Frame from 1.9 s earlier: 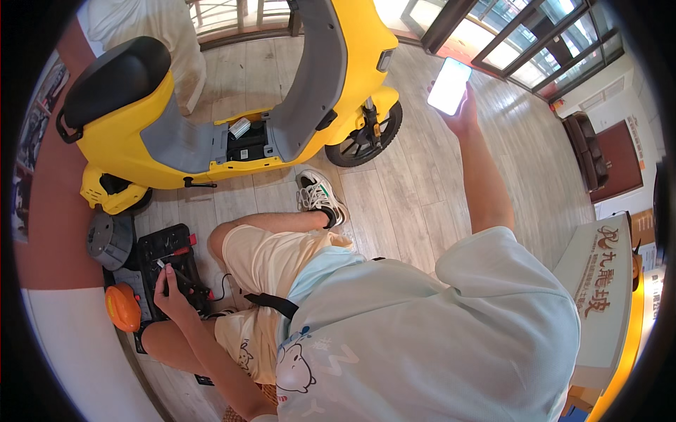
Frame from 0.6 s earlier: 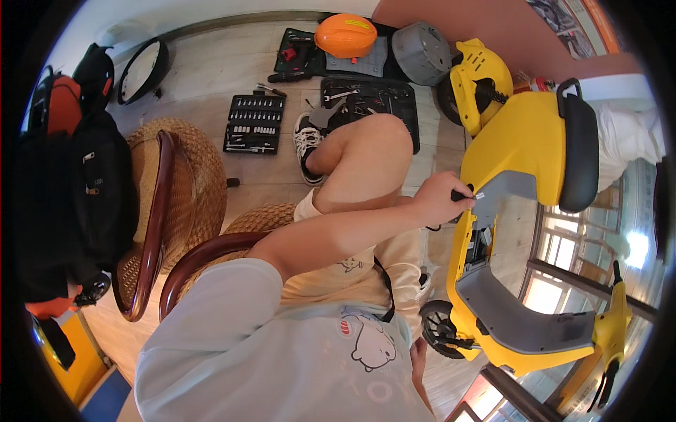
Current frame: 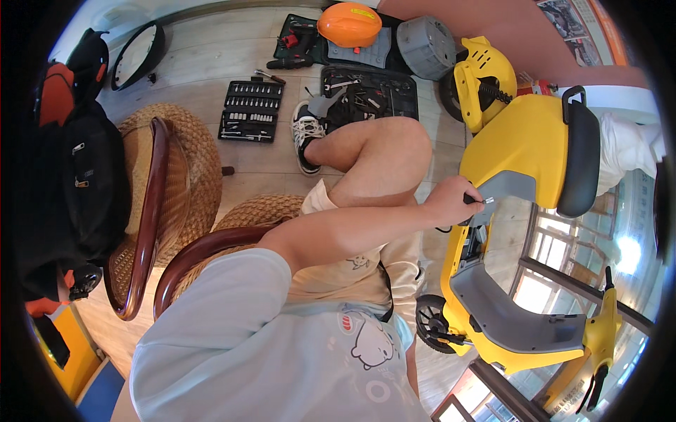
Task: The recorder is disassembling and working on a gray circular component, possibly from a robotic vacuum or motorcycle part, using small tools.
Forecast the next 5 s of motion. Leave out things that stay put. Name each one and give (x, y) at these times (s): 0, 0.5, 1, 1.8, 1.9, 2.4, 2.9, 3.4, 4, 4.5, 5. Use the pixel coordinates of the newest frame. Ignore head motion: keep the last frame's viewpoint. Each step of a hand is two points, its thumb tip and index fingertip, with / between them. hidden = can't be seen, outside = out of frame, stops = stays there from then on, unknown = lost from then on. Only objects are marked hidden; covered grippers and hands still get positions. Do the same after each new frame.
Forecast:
small black box with cable: (471, 199) (463, 195) (456, 197) (449, 235) stops
small metal screwdriver bit socket: (489, 200) (483, 196) (482, 197) (461, 251) (457, 253) (452, 252) (452, 250) (453, 247) (453, 246) (453, 245) (448, 239)
left hand: (480, 210)/(479, 202) (477, 205)/(473, 199) (474, 205)/(473, 196) (450, 245)/(464, 235) (445, 243)/(457, 235) stops
right hand: (397, 331)/(405, 319) (398, 342)/(398, 327) (390, 331)/(400, 317) (455, 253)/(464, 247) (450, 253)/(460, 249) (448, 250)/(457, 248) (447, 247)/(456, 246) (447, 245)/(457, 244) (448, 231)/(450, 239) (450, 246)/(458, 238) (447, 247)/(448, 242)

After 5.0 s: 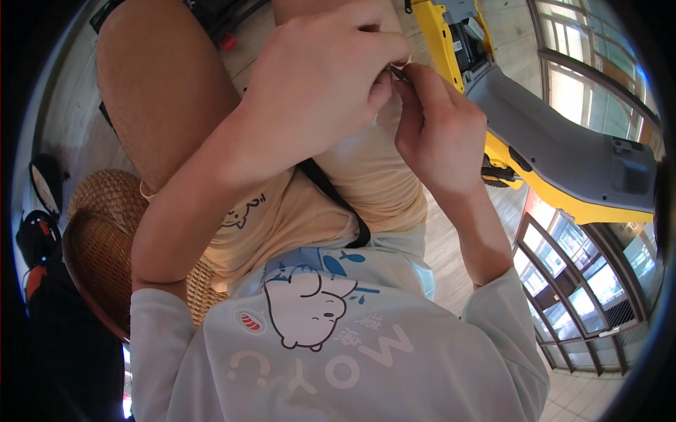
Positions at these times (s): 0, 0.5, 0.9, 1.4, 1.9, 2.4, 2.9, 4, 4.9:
small metal screwdriver bit socket: (398, 72) (401, 77) (402, 77) (394, 69) (394, 67) (394, 66) (397, 65) (415, 72) (410, 75)
left hand: (381, 77)/(398, 55) (389, 71)/(393, 54) (387, 76)/(390, 57) (379, 72)/(384, 45) (383, 69)/(396, 55) (383, 66)/(394, 49) (379, 66)/(379, 57) (394, 73)/(399, 64) (391, 70)/(392, 42)
right hand: (406, 85)/(401, 75) (407, 89)/(408, 89) (403, 88)/(415, 97) (402, 80)/(408, 80) (394, 82)/(389, 98) (397, 82)/(400, 70) (400, 58)/(401, 89) (421, 72)/(419, 94) (419, 69)/(412, 91)

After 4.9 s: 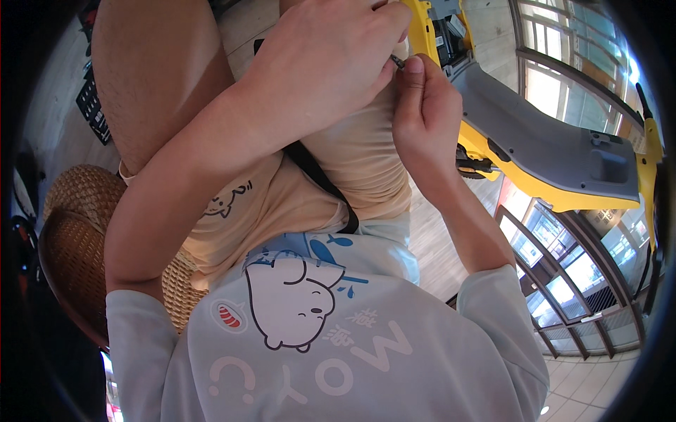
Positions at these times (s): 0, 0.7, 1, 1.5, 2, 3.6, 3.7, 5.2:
small black box with cable: hidden hidden hidden hidden hidden (369, 81) (364, 83) (361, 26)
small metal screwdriver bit socket: (399, 62) (396, 60) (395, 59) (393, 57) hidden (397, 70) (398, 68) (433, 46)
left hand: (383, 56)/(387, 29) (379, 56)/(379, 36) (379, 58)/(382, 38) (377, 59)/(397, 42) (375, 56)/(395, 36) (368, 72)/(395, 60) (366, 73)/(392, 62) outside
right hand: (410, 57)/(400, 79) (399, 51)/(397, 71) (399, 47)/(410, 74) (393, 66)/(401, 69) (391, 42)/(382, 71) (397, 84)/(419, 89) (401, 85)/(422, 92) (434, 38)/(436, 52)

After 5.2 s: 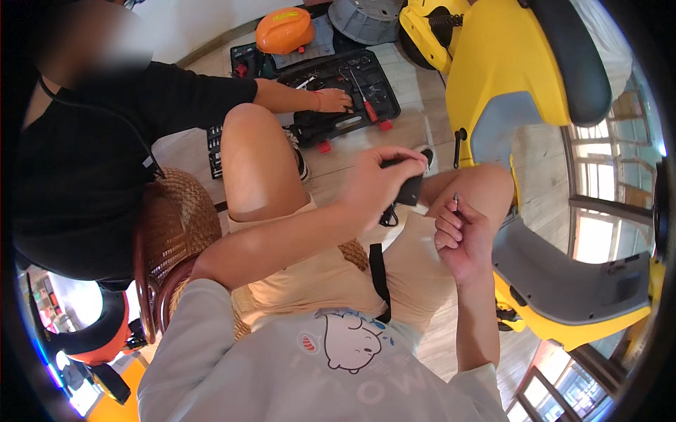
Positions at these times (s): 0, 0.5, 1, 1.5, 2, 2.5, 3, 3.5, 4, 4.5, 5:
small black box with cable: (407, 185) (421, 145) (413, 120) (403, 115) (404, 84) (387, 106) (386, 95) (304, 40) (289, 42) (275, 44) (263, 46)
small metal screwdriver bit socket: (456, 202) (420, 119) (386, 117) hidden hidden hidden hidden (276, 113) (248, 124) (251, 129) hidden
left hand: (422, 163)/(425, 160) (432, 129)/(435, 129) (421, 108)/(416, 106) (390, 105)/(409, 107) (390, 82)/(402, 82) (394, 89)/(399, 93) (389, 80)/(394, 87) (303, 31)/(310, 33) (243, 49)/(262, 49) (244, 43)/(253, 41) (259, 34)/(269, 36)
right hand: (459, 195)/(456, 206) (418, 114)/(418, 120) (379, 115)/(385, 119) (387, 114)/(391, 117) (339, 133)/(345, 138) (282, 134)/(285, 135) (285, 138)/(289, 136) (273, 117)/(274, 114) (247, 125)/(250, 121) (251, 128)/(250, 126) (297, 114)/(293, 115)

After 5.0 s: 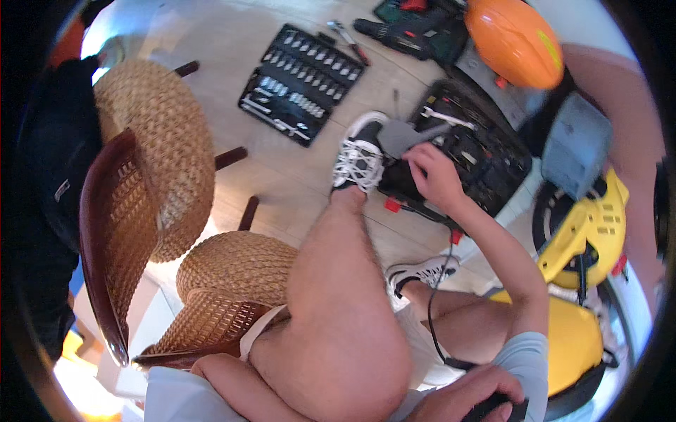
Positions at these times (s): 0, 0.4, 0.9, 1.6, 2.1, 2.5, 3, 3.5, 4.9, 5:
smartphone: hidden hidden hidden hidden hidden hidden (336, 378) (378, 417) outside outside
small black box with cable: (496, 409) (490, 389) (498, 318) (486, 294) (474, 267) (474, 278) (460, 276) stops
left hand: (513, 420)/(521, 395) (504, 391)/(515, 372) (510, 317)/(521, 301) (511, 295)/(509, 286) (478, 286)/(476, 254) (480, 297)/(478, 269) (474, 296)/(471, 259) (476, 288)/(475, 259) (484, 283)/(482, 269) (485, 283)/(482, 268)
right hand: (418, 158)/(413, 152) (505, 282)/(482, 262) (501, 329)/(475, 298) (431, 380)/(440, 379) (361, 333)/(364, 331) (346, 363)/(353, 362) (323, 381)/(338, 369) (376, 421)/(385, 413) outside outside

